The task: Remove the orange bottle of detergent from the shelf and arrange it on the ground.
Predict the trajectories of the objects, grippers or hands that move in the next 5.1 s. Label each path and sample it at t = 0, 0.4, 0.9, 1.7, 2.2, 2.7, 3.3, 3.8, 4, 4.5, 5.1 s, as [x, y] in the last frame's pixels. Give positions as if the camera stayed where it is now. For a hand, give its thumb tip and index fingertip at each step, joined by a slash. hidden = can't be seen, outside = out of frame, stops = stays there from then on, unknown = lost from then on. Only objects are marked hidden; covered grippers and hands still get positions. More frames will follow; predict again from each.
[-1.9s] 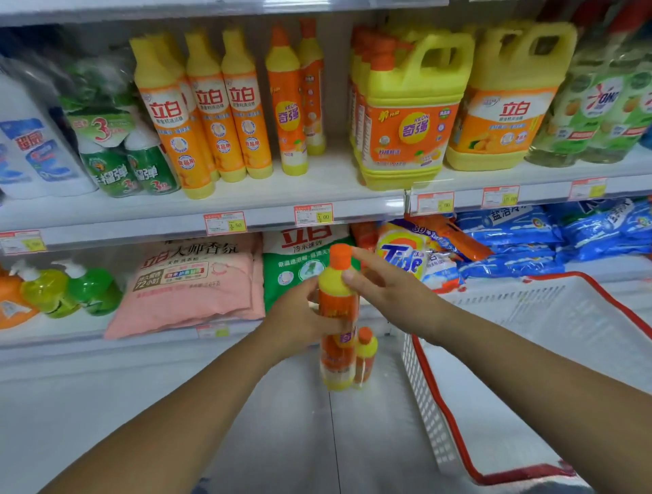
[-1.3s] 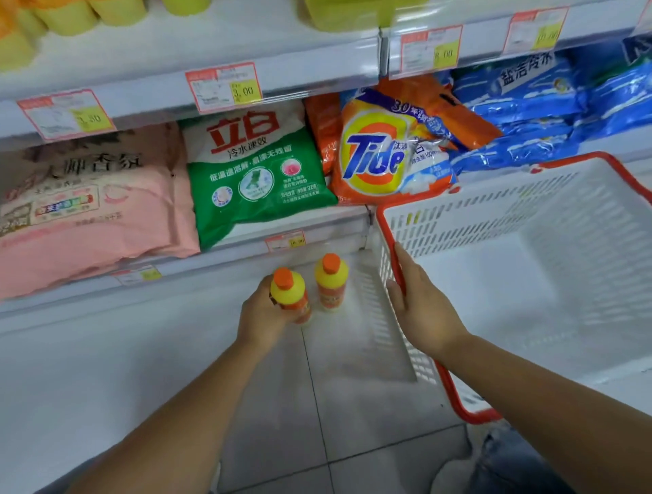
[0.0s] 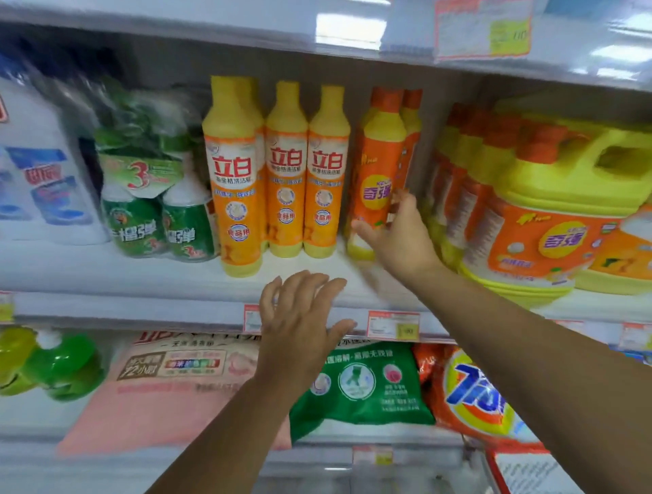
orange detergent bottle with orange cap: [375, 175] [396, 187] outside hidden hidden outside outside outside outside stops
orange detergent bottle with torn label: [409, 138] [409, 138] [409, 138] [409, 138] [409, 138] [409, 138] [409, 138] [409, 138] [409, 138] [409, 138] [398, 160]
left hand: [350, 316]/[336, 284] [357, 309]/[328, 252] outside/[472, 401] outside outside outside outside outside outside [390, 313]/[369, 264] [376, 306]/[355, 288]
right hand: [350, 223]/[379, 194] [361, 215]/[386, 207] [565, 337]/[540, 292] outside outside outside/[494, 447] outside outside outside [435, 289]/[433, 255] [371, 204]/[401, 190]

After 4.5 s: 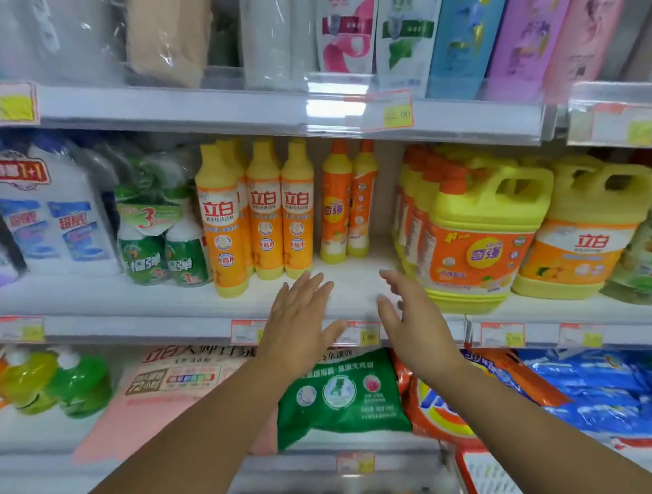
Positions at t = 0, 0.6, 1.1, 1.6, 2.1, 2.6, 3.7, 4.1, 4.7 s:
orange detergent bottle with torn label: [362, 200] [363, 190] [366, 216] [360, 355] [476, 481] outside outside outside [477, 480]
left hand: [347, 315]/[332, 277] [341, 311]/[326, 298] [344, 306]/[323, 266] [402, 369]/[376, 326] outside/[485, 440] outside/[491, 450] outside/[494, 483] outside/[488, 475] outside/[481, 423]
right hand: [379, 293]/[379, 266] [343, 227]/[370, 214] [347, 254]/[363, 231] [348, 431]/[365, 372] [538, 402]/[568, 316] [544, 416]/[562, 342] [574, 389]/[519, 383] [568, 377]/[517, 382] [455, 452]/[476, 384]

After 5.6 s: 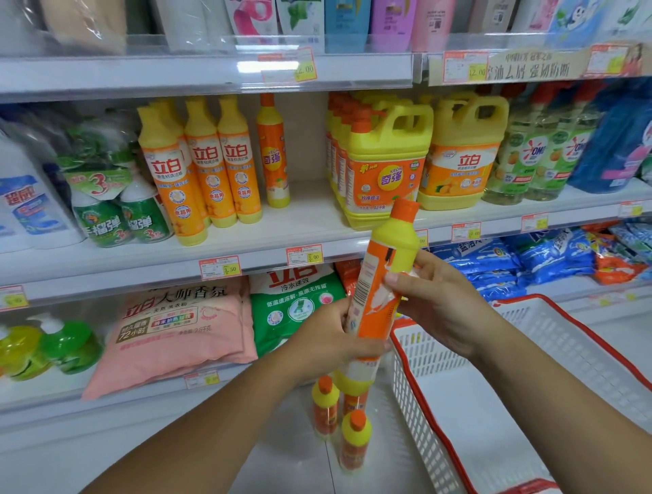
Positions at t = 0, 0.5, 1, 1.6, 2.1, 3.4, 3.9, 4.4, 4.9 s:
orange detergent bottle with torn label: [376, 295] [385, 298] [391, 296] [484, 335] [451, 412] [444, 399] stops
orange detergent bottle with orange cap: [272, 152] [272, 152] [272, 152] [272, 152] [272, 152] [272, 152] [271, 150] [288, 185] [339, 257]
left hand: [392, 344]/[383, 315] [383, 349]/[387, 304] [400, 343]/[383, 296] [450, 360]/[432, 319] [427, 364]/[416, 333] [287, 259]/[276, 236] [279, 254]/[275, 238] [300, 267]/[274, 207] [342, 346]/[333, 287]
right hand: [379, 281]/[372, 259] [384, 287]/[401, 238] [401, 271]/[403, 228] [471, 335]/[481, 315] [438, 404]/[448, 400] [295, 211]/[300, 193] [259, 177]/[280, 156] [273, 228]/[281, 208] [331, 239]/[358, 191]

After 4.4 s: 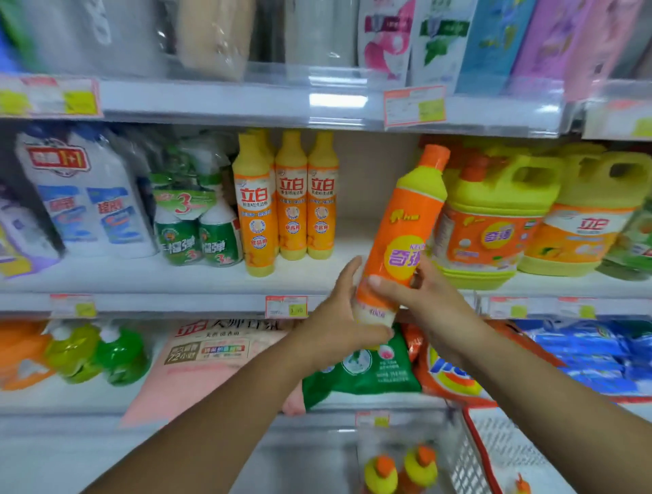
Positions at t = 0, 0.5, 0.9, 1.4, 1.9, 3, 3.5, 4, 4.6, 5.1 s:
orange detergent bottle with orange cap: [401, 239] [491, 361] [488, 358] [493, 359] [476, 342] [370, 205] [368, 185] [365, 183] [363, 207] [363, 207]
left hand: [389, 332]/[363, 254] [463, 474]/[444, 378] [492, 467]/[452, 372] [466, 458]/[445, 379] [456, 447]/[443, 373] [352, 292]/[336, 272] [348, 292]/[330, 277] [346, 293]/[330, 278] [360, 486]/[347, 435] outside/[371, 455]
right hand: [370, 286]/[375, 258] [475, 329]/[498, 262] [472, 317]/[511, 253] [469, 323]/[482, 293] [489, 312]/[468, 287] [354, 239]/[370, 209] [356, 213]/[377, 194] [355, 214]/[375, 203] [459, 422]/[455, 405] outside

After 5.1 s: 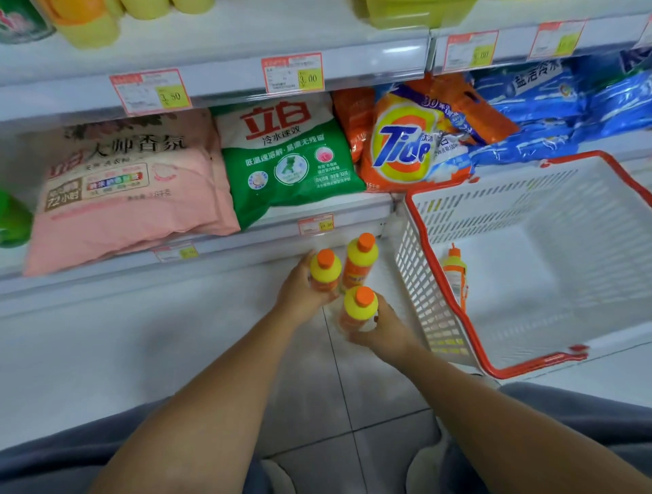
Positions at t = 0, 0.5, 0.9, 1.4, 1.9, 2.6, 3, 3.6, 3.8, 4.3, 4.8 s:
orange detergent bottle with orange cap: [325, 272] [296, 286] outside outside outside outside outside outside outside outside outside
orange detergent bottle with orange cap: [359, 310] [366, 288] outside outside outside outside outside stops
left hand: [346, 294]/[316, 253] [319, 267]/[298, 240] [224, 42]/outside outside outside outside outside outside outside [232, 56]/[212, 31] [230, 53]/[213, 35]
right hand: [348, 337]/[354, 301] [353, 284]/[367, 261] [317, 22]/outside outside outside outside outside [215, 2]/outside outside outside outside

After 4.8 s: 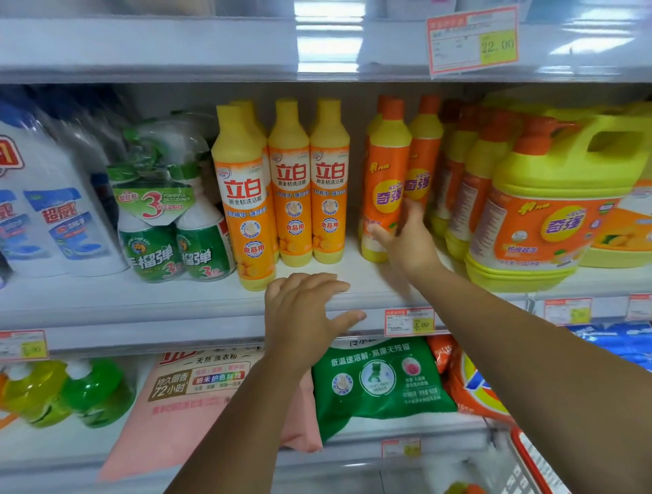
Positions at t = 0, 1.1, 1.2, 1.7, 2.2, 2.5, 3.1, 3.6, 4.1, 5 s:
orange detergent bottle with orange cap: [465, 489] outside outside [479, 401] [471, 185] [449, 195] [429, 187] [423, 184] [423, 171] [423, 171]
orange and white detergent bottle with yellow cap: [244, 198] [244, 198] [244, 198] [244, 198] [244, 198] [244, 198] [244, 198] [244, 198] [244, 198] [354, 242]
left hand: [365, 308]/[346, 284] outside outside outside/[465, 425] [387, 304]/[363, 260] [382, 312]/[360, 283] [382, 310]/[362, 287] [383, 310]/[364, 282] [253, 297]/[240, 273] [370, 365]/[327, 270]
right hand: [367, 228]/[394, 204] outside outside/[467, 470] [459, 453]/[475, 387] [436, 220]/[457, 189] [422, 220]/[447, 194] [413, 242]/[440, 199] [411, 234]/[440, 195] [268, 240]/[287, 200] [339, 287]/[368, 200]

